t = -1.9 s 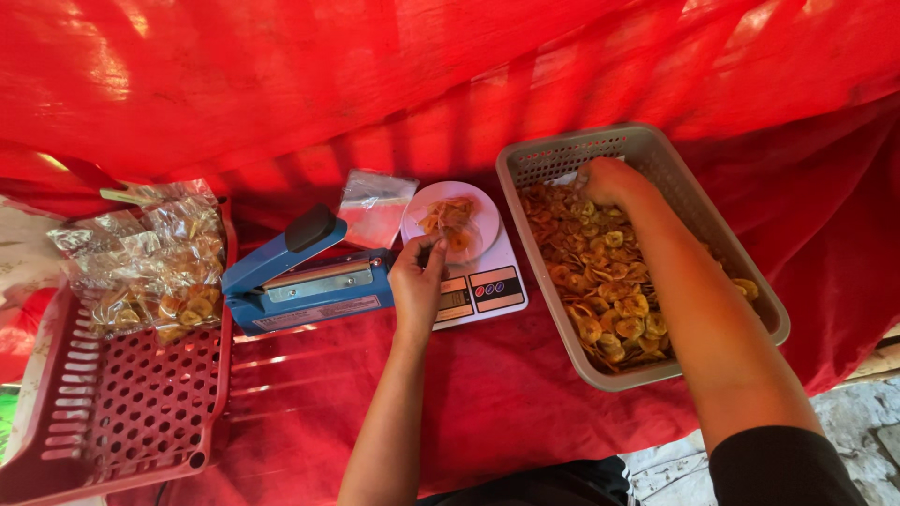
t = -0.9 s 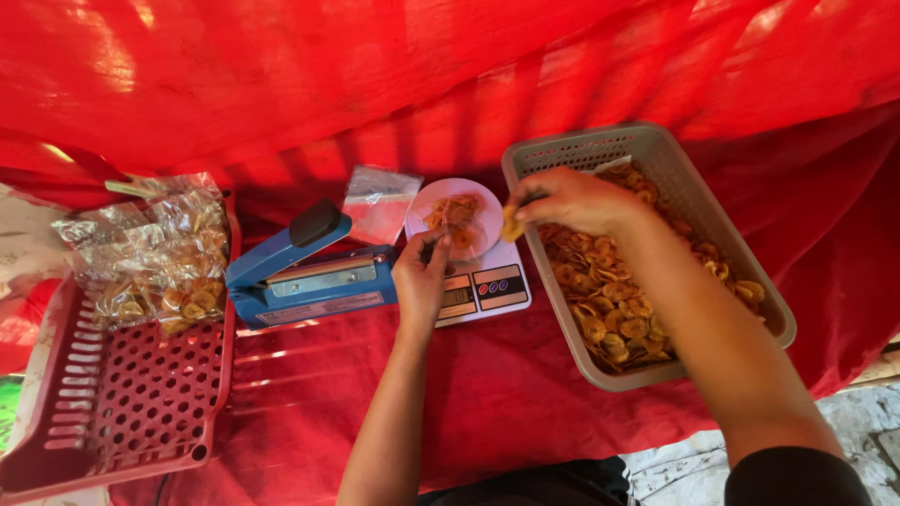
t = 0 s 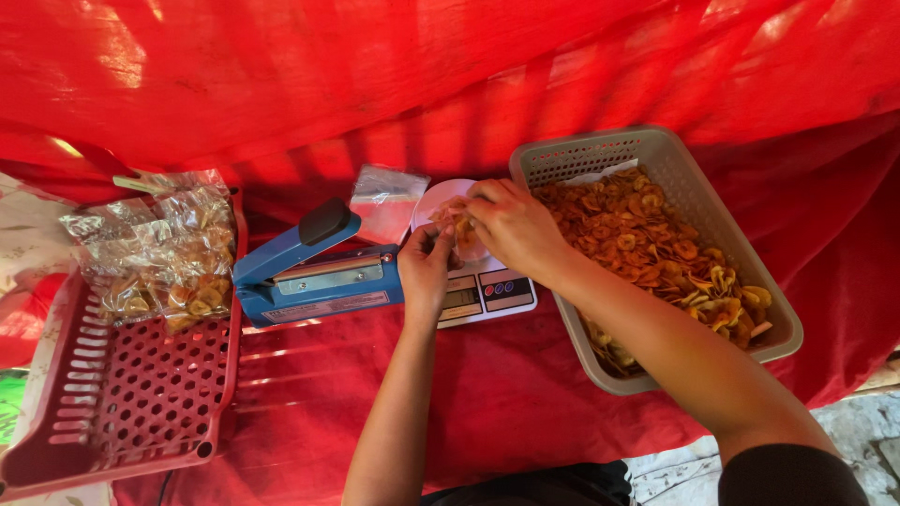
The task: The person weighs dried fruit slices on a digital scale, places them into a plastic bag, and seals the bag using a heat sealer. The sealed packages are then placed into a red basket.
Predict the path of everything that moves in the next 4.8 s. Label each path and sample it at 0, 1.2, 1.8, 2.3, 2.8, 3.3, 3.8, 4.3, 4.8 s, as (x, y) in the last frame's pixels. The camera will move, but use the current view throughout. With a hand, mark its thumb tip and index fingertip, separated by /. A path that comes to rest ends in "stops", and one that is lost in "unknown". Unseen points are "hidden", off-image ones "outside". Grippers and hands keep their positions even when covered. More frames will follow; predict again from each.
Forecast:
left hand: (448, 228)/(450, 227) (456, 236)/(457, 235) (455, 234)/(453, 231) (451, 233)/(449, 231) (453, 236)/(440, 226) (418, 229)/(428, 221) (413, 231)/(426, 223) (416, 231)/(429, 223) (421, 229)/(428, 222)
right hand: (474, 225)/(463, 209) (604, 203)/(601, 193) (481, 254)/(477, 244) (454, 228)/(447, 216) (558, 182)/(561, 177) (580, 197)/(583, 193) (578, 210)/(580, 200) (581, 201)/(584, 192) (560, 219)/(571, 209)

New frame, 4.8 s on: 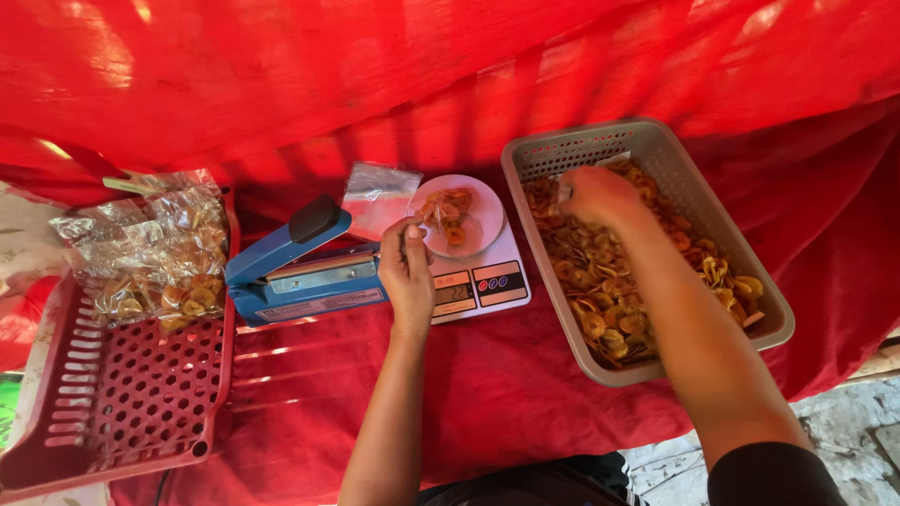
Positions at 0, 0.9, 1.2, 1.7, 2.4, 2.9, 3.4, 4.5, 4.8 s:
left hand: (414, 228)/(420, 220) (459, 236)/(426, 206) (442, 238)/(420, 210) (453, 239)/(428, 215) (439, 238)/(424, 217) (439, 237)/(424, 219) (439, 238)/(427, 217) (418, 226)/(411, 216) (414, 226)/(410, 216)
right hand: (554, 214)/(565, 204) (454, 224)/(450, 217) (445, 225)/(442, 214) (499, 211)/(493, 207) (576, 217)/(570, 203) (553, 193)/(557, 186) (455, 237)/(455, 224) (503, 193)/(496, 181) (516, 186)/(515, 179)

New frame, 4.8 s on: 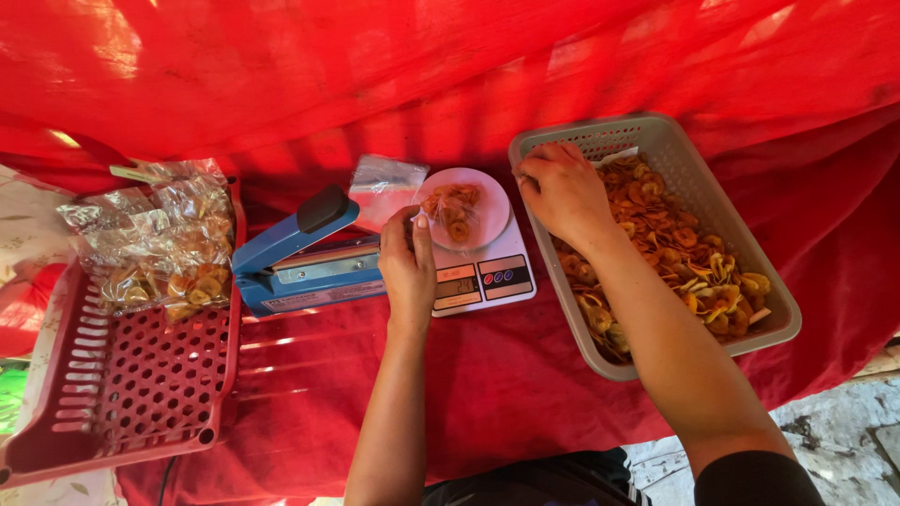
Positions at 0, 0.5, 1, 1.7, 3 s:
clear plastic bag of fruit slices: (451, 211) (449, 211) (460, 208) (470, 218) (456, 194)
left hand: (420, 218)/(416, 208) (457, 229)/(422, 206) (431, 195)/(423, 193) (432, 183)/(434, 174) (447, 189)/(449, 180)
right hand: (523, 180)/(522, 172) (492, 244)/(465, 240) (494, 194)/(491, 182) (490, 177)/(491, 171) (479, 190)/(475, 193)

